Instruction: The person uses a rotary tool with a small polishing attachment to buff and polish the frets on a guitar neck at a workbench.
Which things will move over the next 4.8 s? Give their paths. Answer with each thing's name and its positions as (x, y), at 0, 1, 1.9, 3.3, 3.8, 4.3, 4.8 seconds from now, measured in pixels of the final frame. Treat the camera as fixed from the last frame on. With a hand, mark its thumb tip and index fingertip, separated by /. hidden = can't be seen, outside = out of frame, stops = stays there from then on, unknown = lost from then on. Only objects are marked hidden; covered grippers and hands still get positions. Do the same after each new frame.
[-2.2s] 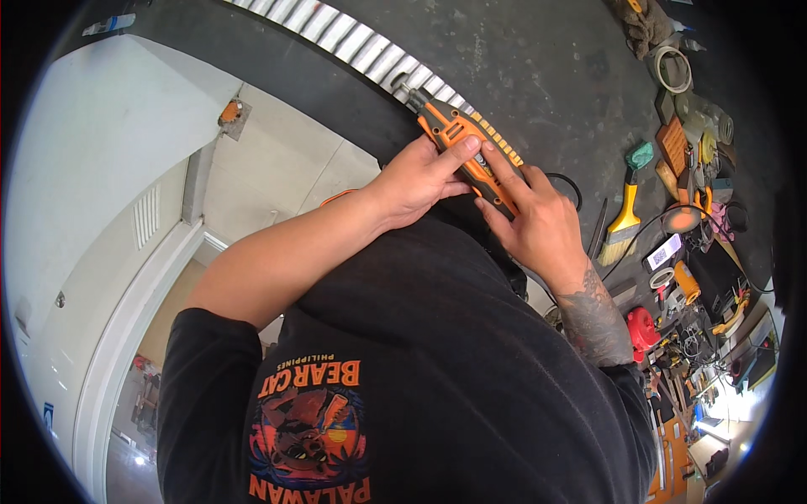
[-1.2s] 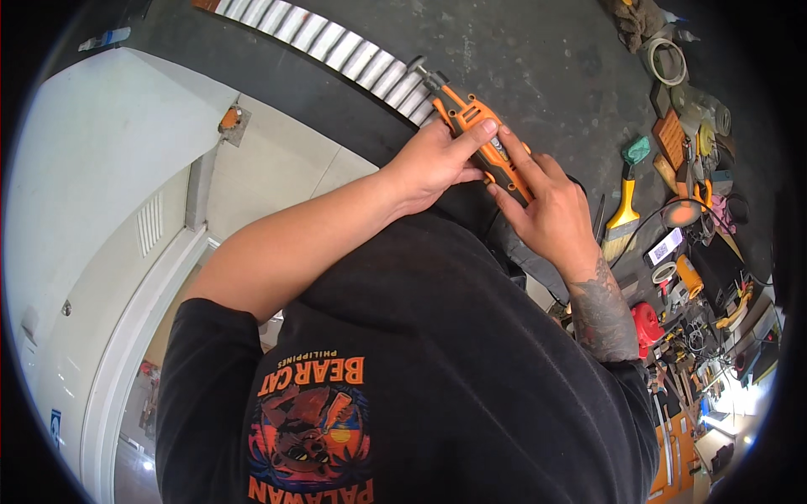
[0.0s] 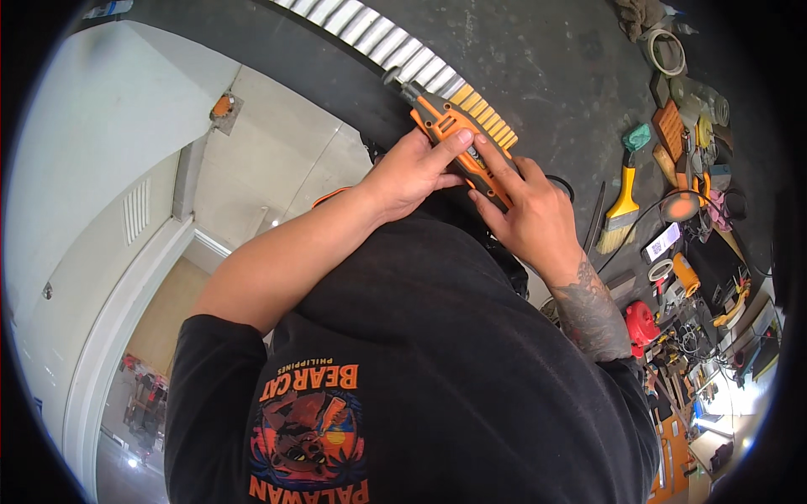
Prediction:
orange and black rotary tool: (459, 140) (469, 129) (486, 116) (470, 148) (477, 141) (486, 132) (496, 128)
left hand: (466, 126)/(476, 133) (475, 116)/(485, 125) (495, 104)/(503, 116) (477, 136)/(486, 140) (486, 128)/(492, 136) (494, 120)/(499, 132) (504, 115)/(511, 127)
right hand: (482, 198)/(477, 137) (490, 190)/(489, 125) (503, 178)/(506, 110) (489, 205)/(489, 146) (497, 200)/(498, 139) (505, 193)/(506, 130) (510, 188)/(516, 124)

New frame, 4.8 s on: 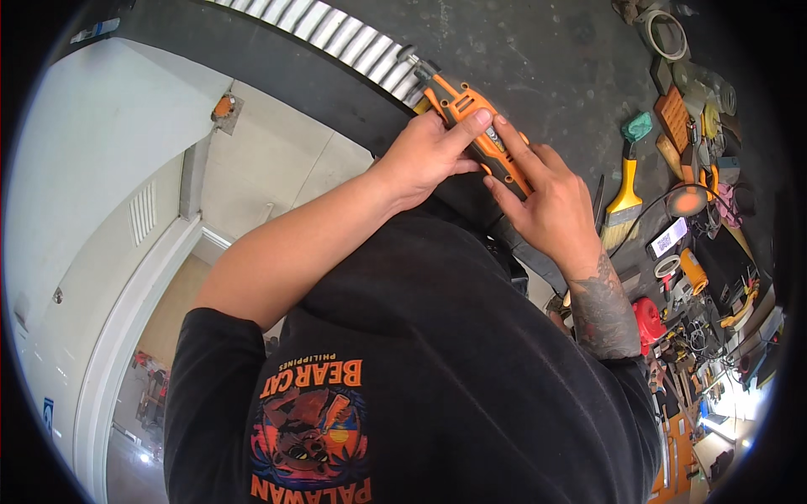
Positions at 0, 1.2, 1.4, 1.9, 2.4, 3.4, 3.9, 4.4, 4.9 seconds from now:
orange and black rotary tool: (477, 122) (460, 154) (461, 153) (468, 147) (476, 140) (497, 126) (471, 165) (471, 162) (474, 157)
right hand: (495, 185)/(496, 117) (485, 211)/(479, 152) (486, 210)/(481, 149) (489, 206)/(485, 144) (497, 201)/(494, 136) (510, 189)/(515, 122) (494, 220)/(491, 162) (492, 217)/(489, 160) (497, 214)/(494, 155)

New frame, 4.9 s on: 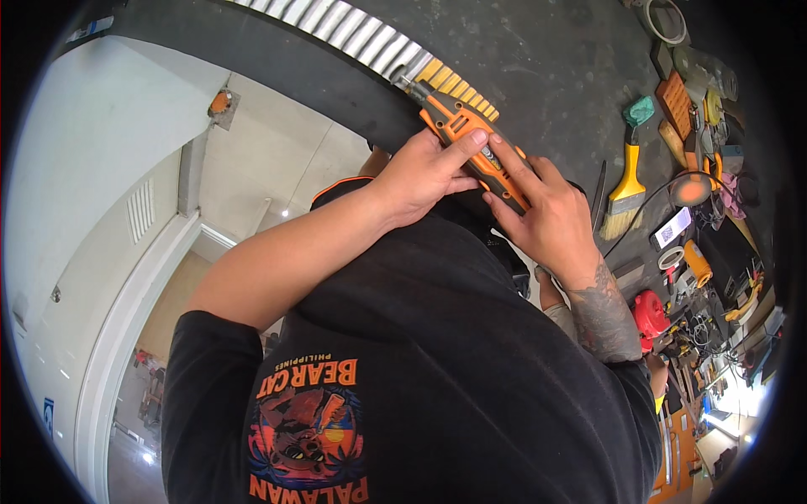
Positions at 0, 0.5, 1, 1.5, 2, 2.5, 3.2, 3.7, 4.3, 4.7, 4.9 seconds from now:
orange and black rotary tool: (470, 140) (478, 133) (484, 128) (490, 122) (497, 127) (478, 160) (479, 151) (484, 144) (493, 138) (497, 133) (500, 130)
left hand: (477, 128)/(491, 136) (483, 122)/(495, 133) (490, 115)/(502, 126) (498, 109)/(508, 123) (506, 114)/(512, 125) (484, 149)/(495, 154) (485, 139)/(495, 147) (490, 131)/(500, 140) (499, 126)/(507, 135) (504, 119)/(512, 131) (507, 117)/(512, 128)
right hand: (495, 200)/(490, 137) (500, 196)/(498, 130) (505, 191)/(502, 125) (510, 186)/(510, 119) (513, 190)/(517, 122) (497, 214)/(497, 157) (501, 209)/(498, 149) (506, 204)/(503, 143) (512, 200)/(512, 136) (516, 195)/(516, 130) (517, 192)/(519, 127)

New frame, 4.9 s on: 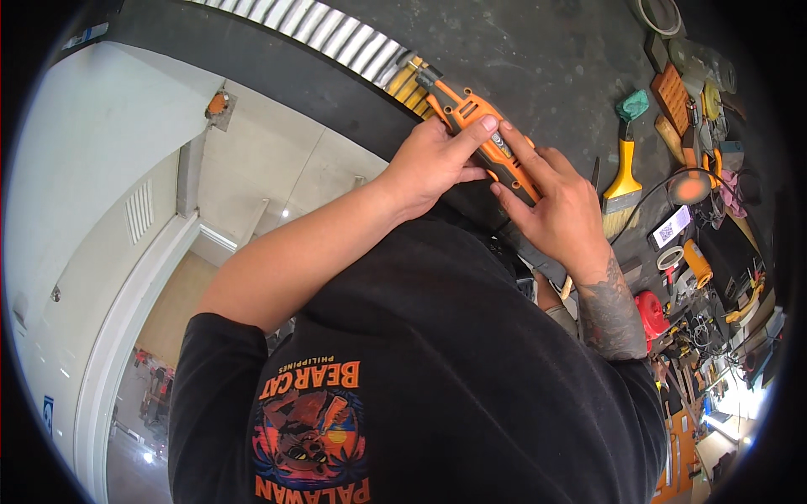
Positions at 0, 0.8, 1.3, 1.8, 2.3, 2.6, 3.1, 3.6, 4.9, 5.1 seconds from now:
orange and black rotary tool: (483, 126) (493, 135) (467, 164) (462, 161) (463, 158) (467, 154) (476, 146) (485, 138) (468, 171) (468, 168)
left hand: (489, 113)/(498, 124) (499, 125)/(507, 134) (474, 154)/(487, 159) unknown
right hand: (503, 191)/(502, 123) (507, 199)/(510, 132) (491, 221)/(487, 165) (485, 217)/(481, 161) (488, 216)/(481, 158) (490, 214)/(486, 155) (496, 208)/(494, 146) unknown

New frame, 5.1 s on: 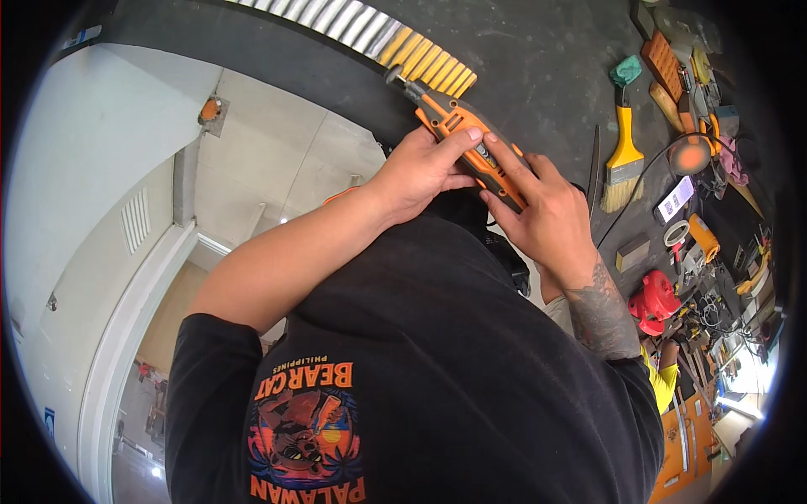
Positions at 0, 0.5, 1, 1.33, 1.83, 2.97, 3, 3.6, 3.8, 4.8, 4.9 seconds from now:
orange and black rotary tool: (467, 137) (470, 132) (476, 127) (480, 122) (489, 114) (499, 150) (497, 147) (477, 139) (477, 137) (492, 121) (492, 121)
left hand: (473, 124)/(487, 135) (474, 119)/(489, 131) (481, 115)/(494, 127) (486, 110)/(499, 123) (493, 103)/(503, 115) (507, 141)/(510, 140) (507, 139)/(510, 138) (483, 124)/(493, 127) (484, 124)/(494, 126) (502, 111)/(505, 112) (503, 109)/(506, 110)
right hand: (493, 197)/(486, 136) (494, 194)/(488, 129) (501, 191)/(496, 124) (504, 186)/(500, 121) (513, 178)/(509, 111) (508, 214)/(520, 141) (507, 210)/(516, 141) (501, 194)/(496, 133) (502, 195)/(496, 132) (514, 184)/(512, 116) (516, 182)/(514, 115)

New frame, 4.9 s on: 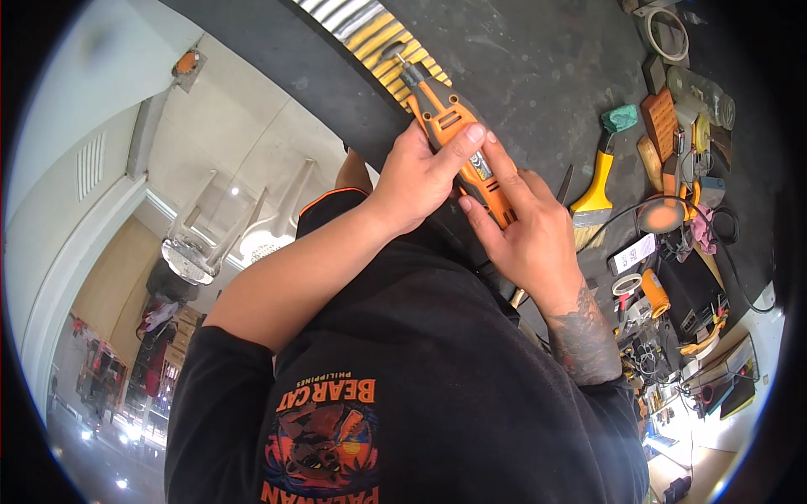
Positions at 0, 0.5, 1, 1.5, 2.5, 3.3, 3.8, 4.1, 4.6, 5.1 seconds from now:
orange and black rotary tool: (459, 136) (477, 127) (469, 158) (446, 158) (461, 145) (480, 133) (491, 129) (460, 169) (450, 168) (450, 168)
left hand: (475, 126)/(478, 128) (489, 116)/(494, 126) (483, 146)/(488, 150) (453, 148)/(463, 149) (472, 136)/(479, 133) (496, 124)/(501, 131) (509, 122)/(507, 129) (476, 160)/(481, 157) (456, 162)/(466, 157) (454, 160)/(466, 159)
right hand: (469, 208)/(485, 135) (479, 199)/(500, 127) (475, 221)/(492, 150) (460, 223)/(470, 155) (472, 213)/(485, 143) (485, 201)/(504, 133) (492, 196)/(514, 128) (473, 224)/(483, 162) (466, 228)/(472, 166) (464, 227)/(468, 166)

